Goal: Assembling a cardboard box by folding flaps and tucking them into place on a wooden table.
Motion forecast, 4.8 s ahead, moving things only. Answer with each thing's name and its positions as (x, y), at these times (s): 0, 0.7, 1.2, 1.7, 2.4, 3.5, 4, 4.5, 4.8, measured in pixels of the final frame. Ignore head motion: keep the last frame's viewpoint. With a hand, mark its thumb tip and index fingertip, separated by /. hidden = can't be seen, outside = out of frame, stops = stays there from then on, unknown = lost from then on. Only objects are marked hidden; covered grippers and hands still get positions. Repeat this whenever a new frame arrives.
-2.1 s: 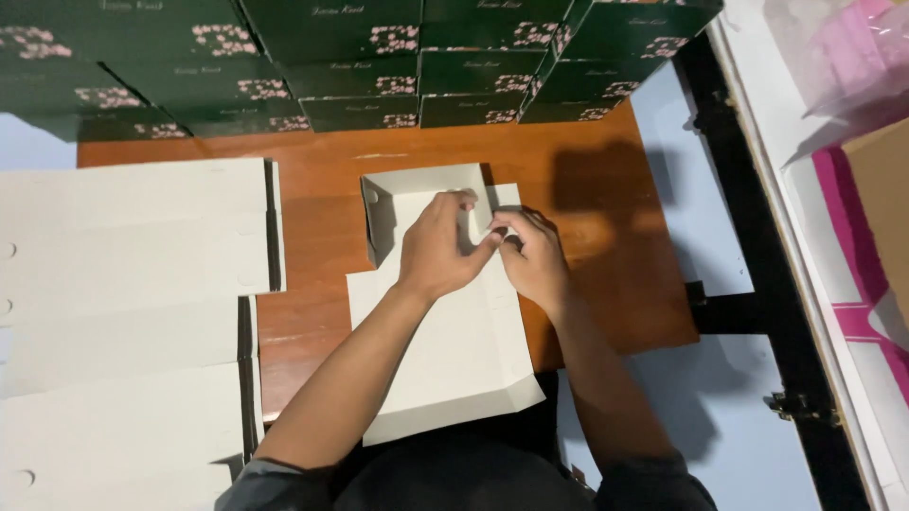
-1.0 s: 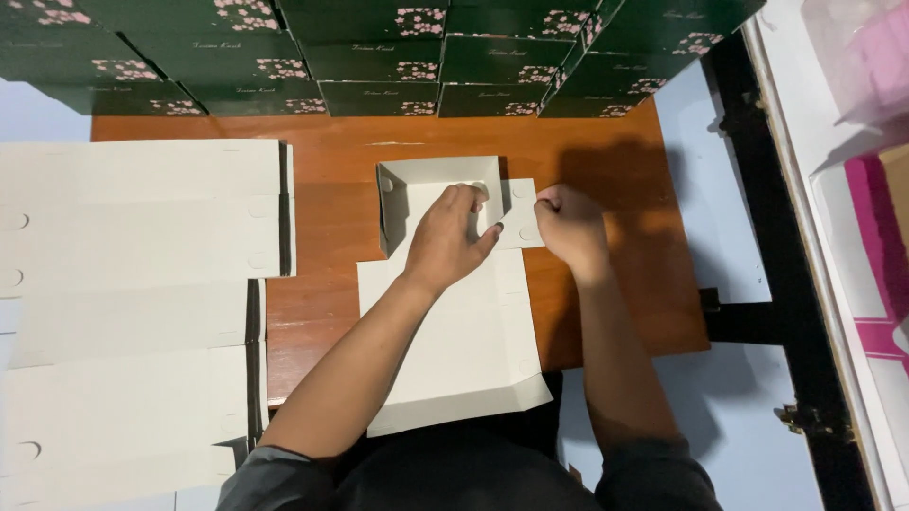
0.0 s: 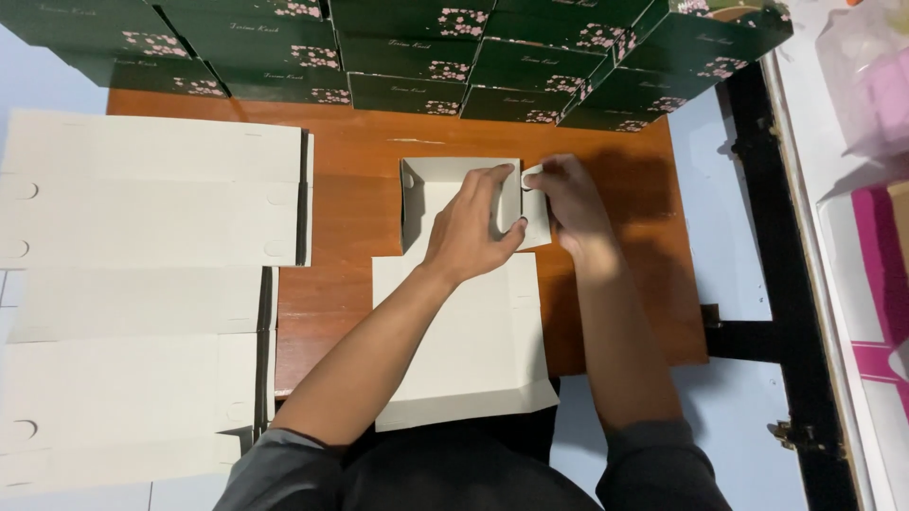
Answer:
left hand: (523, 227)/(509, 168) (507, 202)/(510, 173) (518, 202)/(509, 173) (520, 208)/(508, 176) (498, 204)/(506, 178) (401, 328)/(377, 295) (414, 325)/(411, 291) (412, 302)/(407, 278) (411, 287)/(404, 268)
right hand: (526, 178)/(538, 164) (516, 179)/(534, 170) (520, 177)/(532, 174) (525, 173)/(533, 174) (536, 200)/(540, 176) (545, 290)/(548, 283) (524, 313)/(521, 280) (522, 293)/(526, 268) (526, 276)/(532, 251)

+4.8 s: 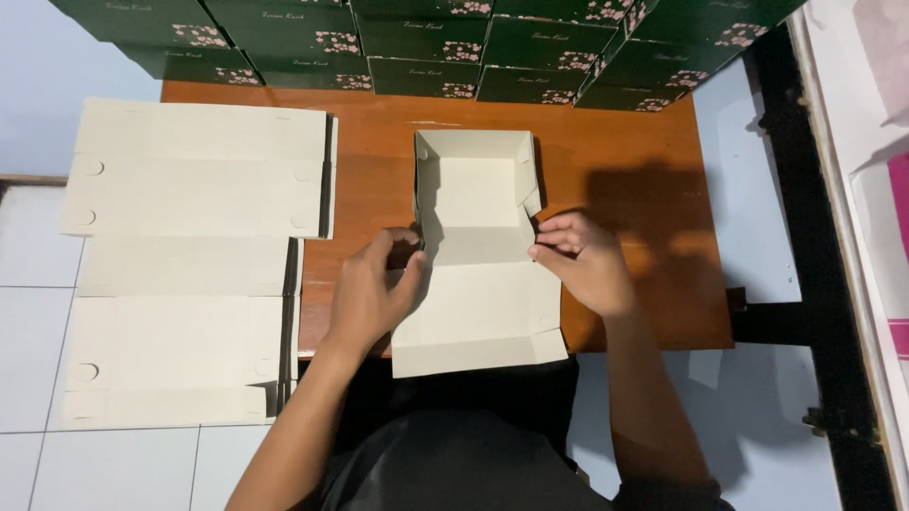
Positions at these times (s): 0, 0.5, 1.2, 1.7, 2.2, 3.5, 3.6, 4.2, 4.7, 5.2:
white and green folding cardboard box: (479, 254) (478, 249) (473, 241) (473, 244) (474, 237) (476, 221) (478, 223) (486, 200) (464, 227) (458, 221)
left hand: (420, 257)/(415, 239) (421, 247)/(402, 221) (411, 238)/(401, 224) (400, 243)/(394, 225) (401, 225)/(393, 217) (411, 188)/(408, 184) (415, 191)/(413, 188) (415, 181)/(413, 168) (424, 178)/(402, 162) (517, 228)/(515, 201)
right hand: (534, 251)/(542, 228) (542, 240)/(547, 220) (537, 237)/(548, 219) (539, 237)/(548, 219) (538, 229)/(549, 214) (537, 199)/(541, 202) (540, 202)/(541, 202) (562, 194)/(565, 185) (523, 215)/(526, 203) (523, 212)/(525, 204)

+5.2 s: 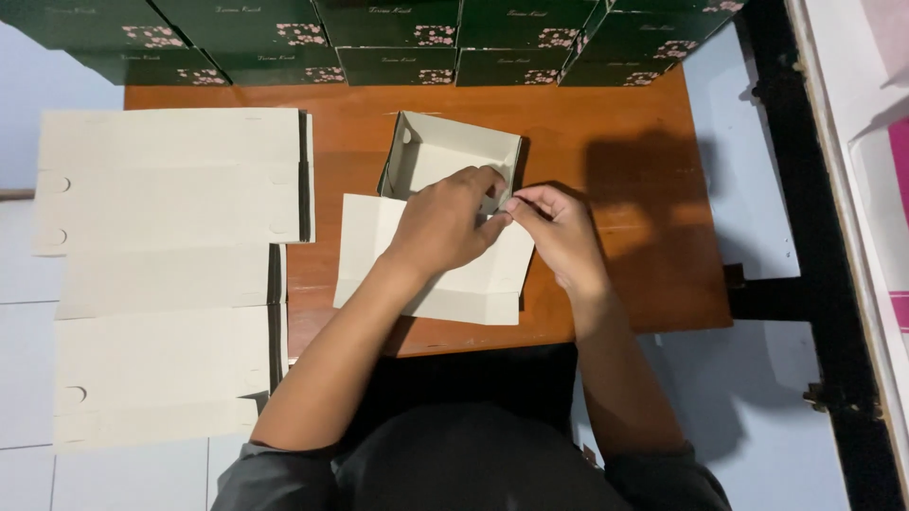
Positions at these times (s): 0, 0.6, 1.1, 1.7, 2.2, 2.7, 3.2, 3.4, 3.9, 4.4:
white and green folding cardboard box: (442, 217) (447, 218) (445, 216) (446, 216) (444, 218) (443, 218) (442, 214) (454, 214) (487, 252) (513, 220)
left hand: (502, 221)/(499, 194) (506, 205)/(489, 194) (501, 200)/(492, 210) (495, 197)/(496, 216) (500, 207)/(495, 211) (486, 200)/(483, 198) (482, 172)/(485, 171) (443, 141)/(446, 132) (477, 207)/(481, 162) (460, 171)/(458, 167)
right hand: (509, 203)/(511, 194) (533, 200)/(527, 186) (520, 211)/(523, 183) (515, 206)/(524, 178) (511, 206)/(523, 181) (516, 199)/(522, 189) (504, 208)/(514, 183) (511, 200)/(514, 178) (500, 181)/(490, 175) (579, 178)/(577, 176)

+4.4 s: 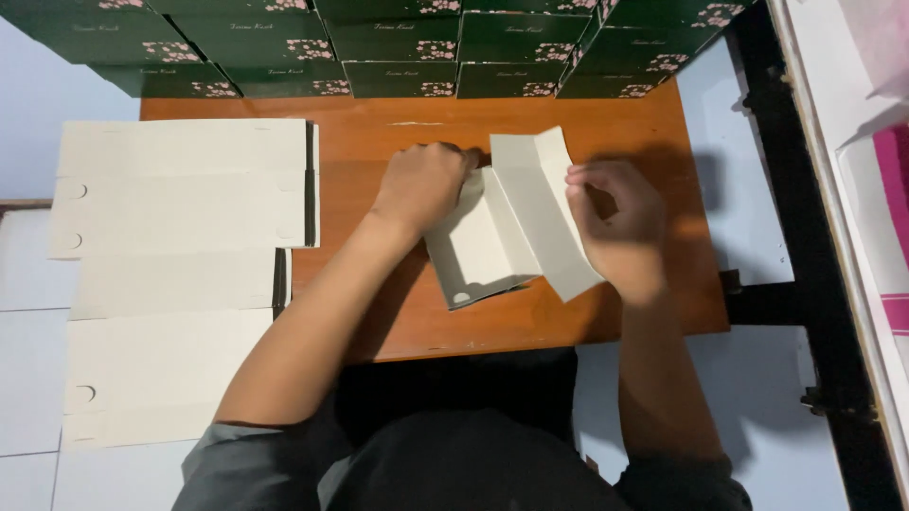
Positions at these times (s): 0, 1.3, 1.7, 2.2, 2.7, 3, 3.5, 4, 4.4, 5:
left hand: (460, 178)/(458, 175) (565, 250)/(546, 258) (560, 253)/(547, 256) (557, 251)/(555, 251) (556, 252)/(554, 252) (547, 252)/(553, 255) (542, 250)/(545, 258) (541, 250)/(541, 264) stops
right hand: (574, 183)/(572, 182) (568, 256)/(578, 254) (575, 258)/(584, 248) (572, 258)/(560, 244) (557, 250)/(557, 241) (551, 253)/(556, 244) (567, 252)/(563, 244) (557, 260)/(561, 255) (547, 262)/(558, 241) (548, 275)/(560, 256)

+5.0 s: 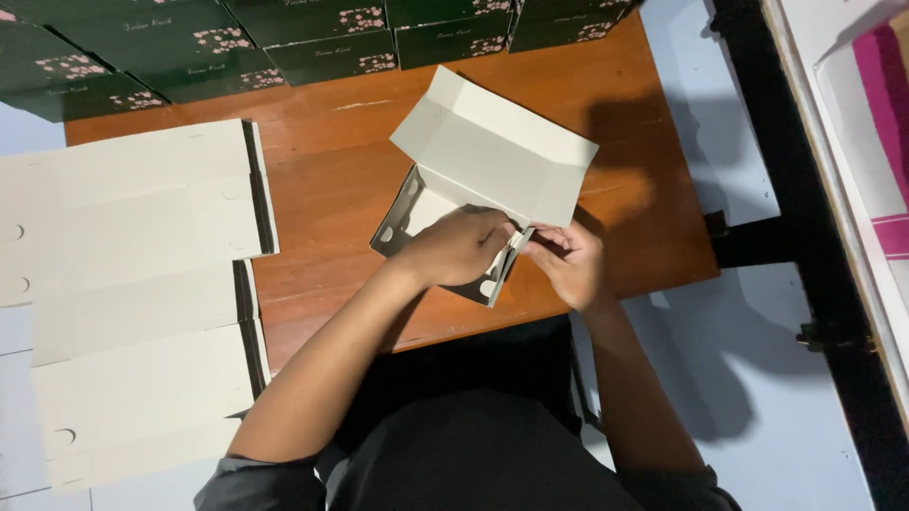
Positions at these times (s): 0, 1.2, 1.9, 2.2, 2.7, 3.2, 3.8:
white and green folding cardboard box: (479, 189) (471, 201) (476, 203) (475, 199) (463, 197) (412, 172) (406, 101)
left hand: (504, 227)/(506, 243) (531, 286)/(511, 253) (550, 298)/(525, 256) (542, 288)/(525, 237) (511, 264)/(506, 214) (302, 120)/(298, 96) (291, 54)/(305, 17)
right hand: (522, 247)/(532, 226) (537, 234)/(537, 217) (535, 230)/(532, 214) (533, 238)/(533, 215) (516, 235)/(522, 207) (476, 168)/(491, 123) (491, 34)/outside

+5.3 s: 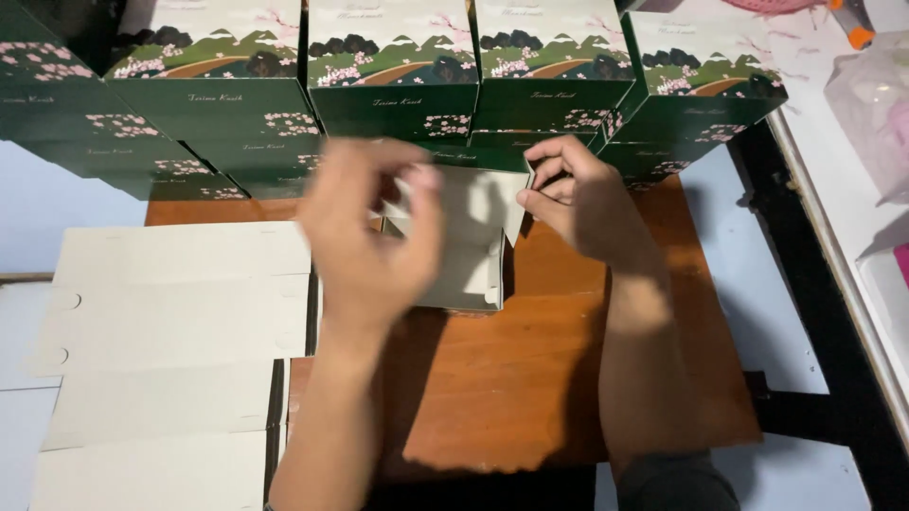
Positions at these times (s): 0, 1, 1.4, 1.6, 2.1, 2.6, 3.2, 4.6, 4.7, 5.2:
white and green folding cardboard box: (454, 230) (447, 218) (448, 219) (447, 219) (446, 219) (447, 221) (508, 205) (497, 208) stops
left hand: (418, 167)/(421, 171) (513, 200)/(513, 190) (510, 203)/(515, 194) (505, 202)/(516, 195) (514, 204)/(513, 197) (519, 226)/(506, 237) (433, 181)/(434, 167) (436, 179)/(443, 176) (435, 180)/(441, 177) (439, 190)/(446, 190)
right hand: (521, 198)/(529, 165) (538, 196)/(535, 159) (532, 199)/(534, 163) (530, 202)/(534, 166) (546, 209)/(540, 172) (537, 211)/(540, 160) (600, 167)/(604, 131) (466, 194)/(463, 191) (469, 195)/(463, 193) (474, 197)/(475, 188)

